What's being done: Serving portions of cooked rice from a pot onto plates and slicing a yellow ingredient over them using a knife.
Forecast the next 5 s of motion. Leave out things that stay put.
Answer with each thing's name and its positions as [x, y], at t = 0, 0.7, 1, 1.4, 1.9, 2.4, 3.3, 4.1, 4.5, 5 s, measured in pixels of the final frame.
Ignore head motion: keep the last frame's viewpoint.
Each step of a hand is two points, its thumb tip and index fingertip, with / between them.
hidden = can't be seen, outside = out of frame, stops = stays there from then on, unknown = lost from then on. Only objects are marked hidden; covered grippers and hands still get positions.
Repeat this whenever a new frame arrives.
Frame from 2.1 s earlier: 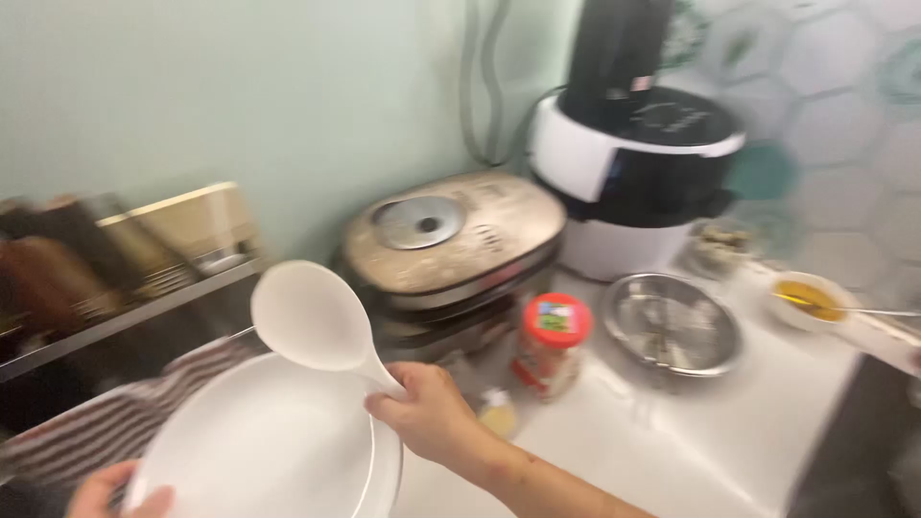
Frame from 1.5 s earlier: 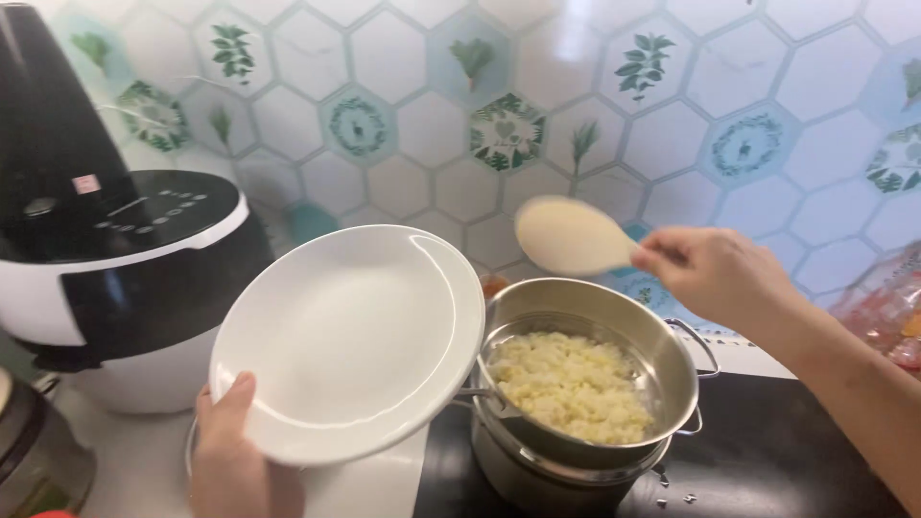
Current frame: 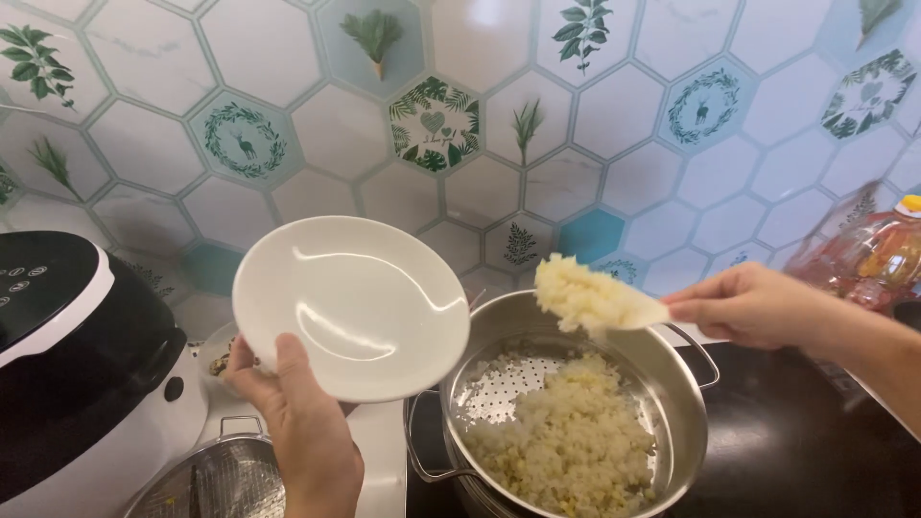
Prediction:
white plastic rice paddle: [626, 305] [556, 289] [612, 237] [605, 360] [556, 379] [621, 261] [544, 304] [561, 305] [515, 295] [532, 277]
plain white plate: [351, 308] [516, 342] [446, 324] [399, 330] [385, 332] [455, 331] [519, 343] [480, 334] [526, 390] [517, 412]
portion of yellow sticky rice: [578, 295] [488, 342] [428, 324] [385, 339] [373, 338] [438, 335] [489, 352] [463, 331] [506, 386] [506, 406]
left hand: [278, 344]/[255, 324] [402, 328]/[413, 325] [342, 333]/[357, 324] [317, 387]/[313, 366] [299, 390]/[298, 369] [366, 348]/[363, 329] [408, 348]/[409, 335] [401, 375]/[378, 360] [376, 368]/[401, 341] [364, 359]/[405, 352]
right hand: [671, 309]/[662, 313] [624, 316]/[604, 276] [672, 257]/[664, 233] [646, 361]/[645, 356] [591, 381]/[584, 384] [664, 274]/[655, 279] [625, 327]/[603, 281] [628, 340]/[617, 294] [613, 266]/[568, 257] [623, 295]/[579, 284]

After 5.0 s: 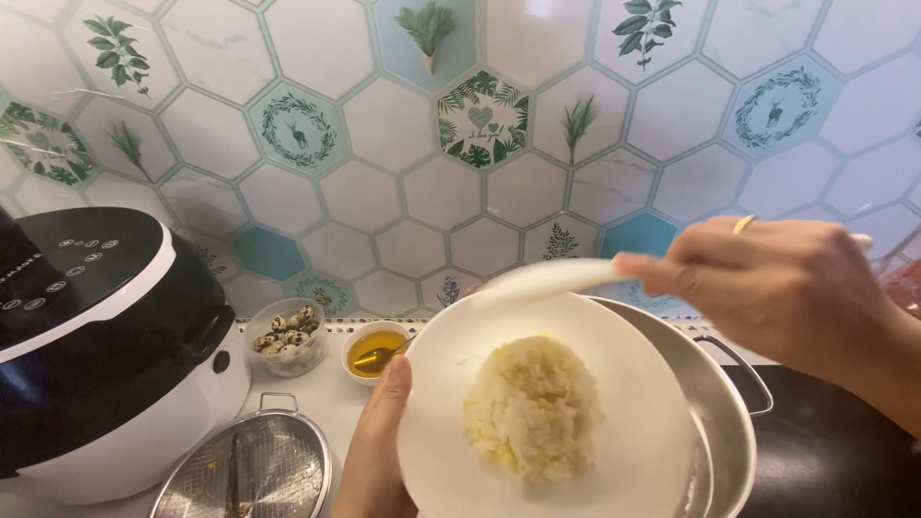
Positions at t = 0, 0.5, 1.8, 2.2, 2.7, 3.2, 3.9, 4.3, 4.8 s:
white plastic rice paddle: [568, 276] [525, 349] outside outside outside outside outside outside outside
plain white plate: [544, 414] [525, 416] outside outside outside outside outside stops
portion of yellow sticky rice: [532, 407] [511, 419] outside outside outside outside outside stops
left hand: [392, 348]/[432, 343] [371, 367]/[413, 347] outside outside outside outside unknown
right hand: [666, 302]/[619, 287] [616, 346]/[576, 316] outside outside outside outside outside outside outside

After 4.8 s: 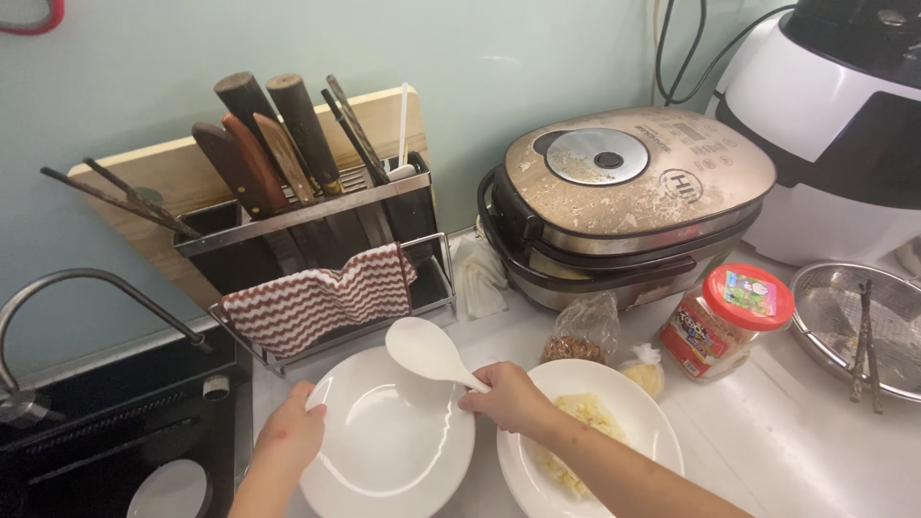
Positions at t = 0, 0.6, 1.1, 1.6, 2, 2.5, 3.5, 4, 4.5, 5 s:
white plastic rice paddle: [433, 355] outside outside outside outside outside outside outside outside outside
plain white plate: [386, 435] [608, 335] outside outside outside outside outside outside outside outside
left hand: [318, 408]/[309, 390] [513, 300]/[507, 297] outside outside outside outside outside outside outside outside
right hand: [463, 403]/[463, 404] outside outside outside outside outside outside outside outside outside

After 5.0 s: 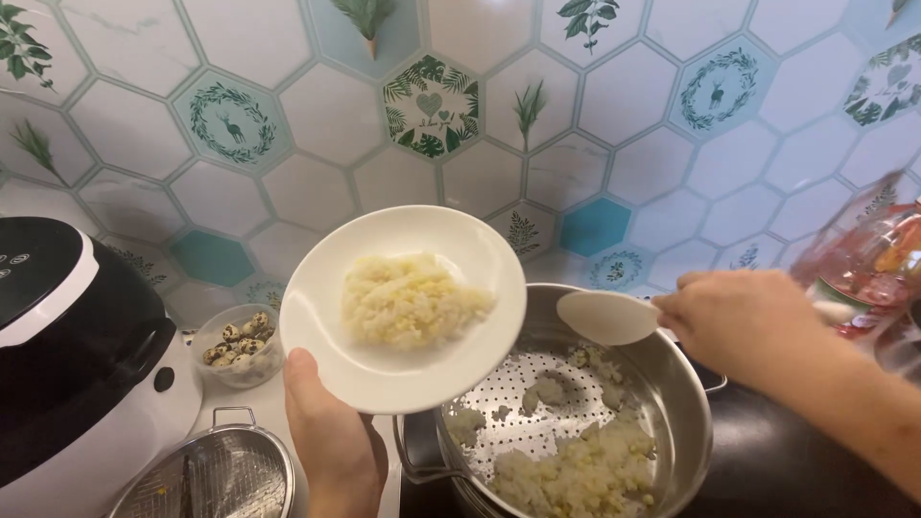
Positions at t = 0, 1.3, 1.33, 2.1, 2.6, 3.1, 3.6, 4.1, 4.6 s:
white plastic rice paddle: [622, 317] [556, 410] [548, 409] [612, 390] [542, 281] [562, 260] [647, 337] [637, 409] [551, 447]
plain white plate: [403, 308] [414, 318] [416, 319] [382, 312] [511, 353] [482, 342] [410, 303] [411, 320] [409, 313]
portion of yellow sticky rice: [412, 301] [419, 310] [421, 311] [388, 305] [508, 343] [481, 329] [419, 294] [424, 307] [419, 302]
left hand: [302, 350]/[339, 308] [318, 371]/[352, 326] [319, 372]/[353, 326] [293, 370]/[310, 337] [379, 357]/[406, 323] [358, 357]/[379, 321] [315, 336]/[349, 294] [318, 360]/[332, 324] [316, 354]/[330, 319]
right hand: [668, 319]/[669, 313] [599, 415]/[613, 418] [588, 420]/[604, 424] [675, 400]/[672, 402] [629, 311]/[594, 271] [642, 314]/[645, 302] [707, 312]/[695, 311] [695, 401]/[694, 397] [605, 447]/[618, 460]

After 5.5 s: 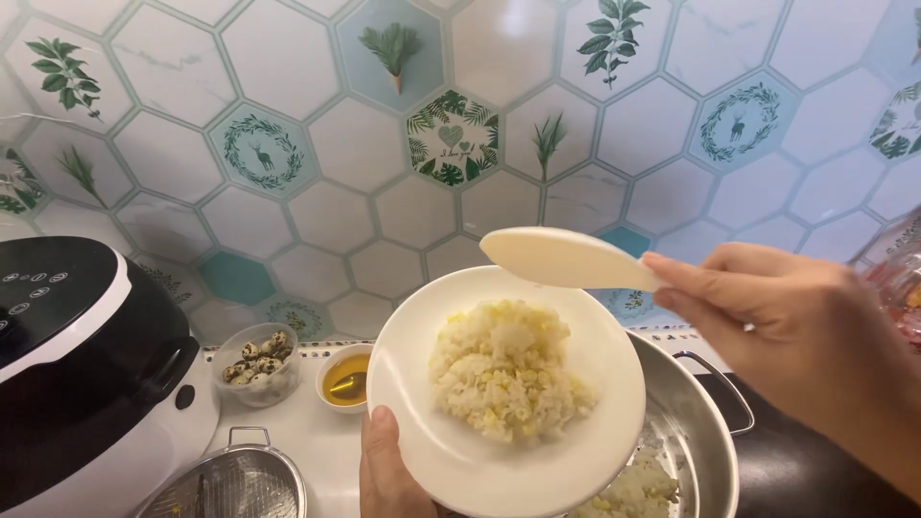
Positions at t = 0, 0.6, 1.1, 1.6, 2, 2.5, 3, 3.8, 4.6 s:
white plastic rice paddle: [583, 262] [568, 295] [439, 391] outside outside hidden hidden outside outside
plain white plate: [505, 393] [471, 486] outside hidden hidden hidden hidden outside outside
portion of yellow sticky rice: [507, 370] [473, 467] outside hidden hidden hidden hidden outside outside
right hand: [672, 313]/[646, 268] [651, 328]/[638, 296] [564, 420]/[508, 376] outside outside unknown

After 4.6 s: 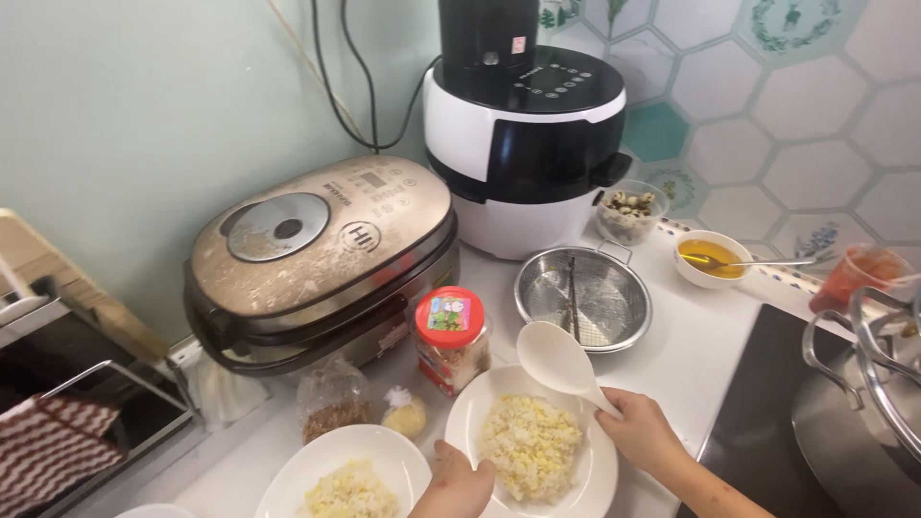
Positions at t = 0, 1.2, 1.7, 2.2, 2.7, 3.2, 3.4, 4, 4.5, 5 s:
white plastic rice paddle: [564, 366] [213, 422] outside outside outside outside [889, 389] outside outside outside
plain white plate: [531, 446] [527, 472] hidden hidden hidden hidden hidden hidden hidden hidden
white plate with floral rim: [148, 512] [238, 500] [625, 254] [820, 226] [846, 237] [838, 227] [831, 230] [846, 179] outside outside
portion of yellow sticky rice: [530, 446] [530, 471] hidden hidden hidden hidden hidden hidden hidden hidden
portion of yellow sticky rice: hidden hidden outside outside outside [910, 413] [862, 382] outside outside outside
left hand: [483, 466]/[437, 451] outside/[171, 511] [574, 298]/[553, 258] [745, 225]/[732, 224] [771, 216]/[754, 208] [774, 213]/[747, 206] [765, 219]/[734, 212] [804, 191]/[768, 169] [879, 242]/[845, 242] [840, 233]/[838, 239]
right hand: [598, 412]/[589, 396] [264, 460]/[280, 438] outside outside outside outside outside outside outside outside

